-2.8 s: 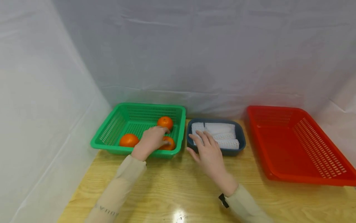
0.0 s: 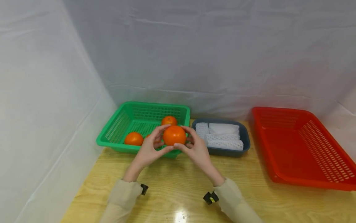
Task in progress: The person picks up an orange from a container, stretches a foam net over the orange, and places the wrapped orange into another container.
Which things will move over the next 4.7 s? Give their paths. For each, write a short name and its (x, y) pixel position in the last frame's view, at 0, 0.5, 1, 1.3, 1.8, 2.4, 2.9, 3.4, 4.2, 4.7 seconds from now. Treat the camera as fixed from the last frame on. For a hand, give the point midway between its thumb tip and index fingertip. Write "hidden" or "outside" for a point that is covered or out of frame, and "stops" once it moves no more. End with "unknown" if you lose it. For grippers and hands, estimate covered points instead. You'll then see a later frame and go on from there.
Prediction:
orange: (175, 137) (186, 141) (201, 147) (207, 153) (212, 165) (212, 170) (211, 171) stops
left hand: (168, 136) (178, 138) (193, 144) (201, 150) (205, 162) (205, 166) stops
right hand: (173, 135) (184, 139) (199, 146) (205, 151) (209, 162) (209, 168) (208, 168) (209, 169) (222, 145) (219, 142)

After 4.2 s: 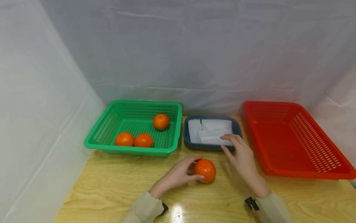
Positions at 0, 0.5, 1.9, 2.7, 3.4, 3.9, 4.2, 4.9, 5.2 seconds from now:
white foam net: (217, 141) (215, 140) (216, 131) (213, 132) (204, 140) (201, 143) (205, 150) (199, 153) (201, 154)
left hand: (198, 165) (198, 165) (199, 165) (193, 144) (188, 135) (188, 135) (192, 138) (195, 143) (195, 145)
right hand: (215, 142) (212, 139) (218, 130) (213, 136) (202, 146) (201, 148) (202, 143) (200, 148) (199, 148)

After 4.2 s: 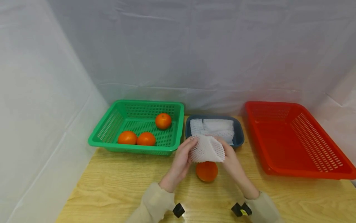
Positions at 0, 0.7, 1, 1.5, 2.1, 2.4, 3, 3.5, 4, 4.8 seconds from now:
white foam net: (206, 149) (201, 152) (202, 153) (204, 154) (206, 152) (207, 154) (207, 163) (207, 166) (207, 168) (205, 164)
left hand: (194, 137) (197, 142) (197, 144) (199, 143) (195, 142) (195, 145) (194, 153) (194, 155) (194, 156) (192, 149)
right hand: (204, 142) (201, 147) (201, 147) (201, 146) (209, 145) (212, 148) (212, 157) (211, 159) (210, 161) (207, 156)

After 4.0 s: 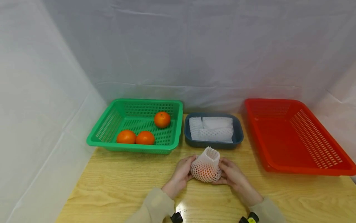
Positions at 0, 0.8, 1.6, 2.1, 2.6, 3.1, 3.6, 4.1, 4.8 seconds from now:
orange: (206, 170) (204, 163) (205, 165) (206, 160) (205, 159) (202, 157) (201, 155) (208, 156) (206, 158)
white foam net: (206, 166) (205, 162) (205, 165) (206, 160) (206, 159) (203, 158) (201, 157) (208, 158) (207, 160)
left hand: (193, 154) (191, 147) unknown
right hand: (210, 159) (206, 154) (207, 152) (209, 149) (210, 150) (207, 153) (209, 147) (200, 152) (199, 154)

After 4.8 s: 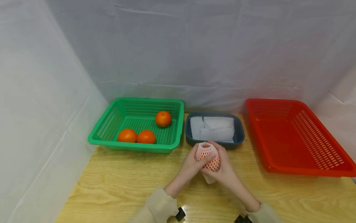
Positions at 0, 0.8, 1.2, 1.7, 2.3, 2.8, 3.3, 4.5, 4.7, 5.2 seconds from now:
orange: (207, 157) (206, 157) (204, 158) (204, 157) (212, 155) (233, 144) (262, 135) (280, 144) (278, 147) (277, 149)
white foam net: (207, 159) (205, 156) (203, 157) (203, 156) (212, 156) (233, 145) (261, 136) (279, 143) (276, 146) (275, 148)
left hand: (206, 147) (199, 142) (200, 144) (199, 143) (198, 141) (199, 144) (189, 138) (151, 125) (150, 129) (150, 134)
right hand: (200, 153) (198, 152) (195, 155) (196, 152) (206, 147) (229, 136) (257, 129) (269, 140) (268, 144) (267, 146)

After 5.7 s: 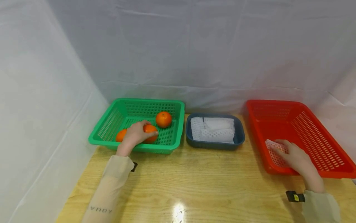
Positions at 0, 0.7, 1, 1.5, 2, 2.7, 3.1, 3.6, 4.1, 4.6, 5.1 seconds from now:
orange: (148, 134) (154, 124) (165, 124) (186, 133) (205, 151) (212, 153) (211, 152) (208, 156) (208, 161) (207, 164) (207, 165)
left hand: (150, 127) (153, 116) (162, 117) (185, 129) (205, 150) (208, 153) (204, 151) (202, 153) (202, 158) (202, 161) (202, 163)
right hand: (265, 143) (267, 137) (258, 134) (226, 138) (207, 142) (205, 146) (204, 148) (203, 153) (203, 157) (202, 160) (202, 160)

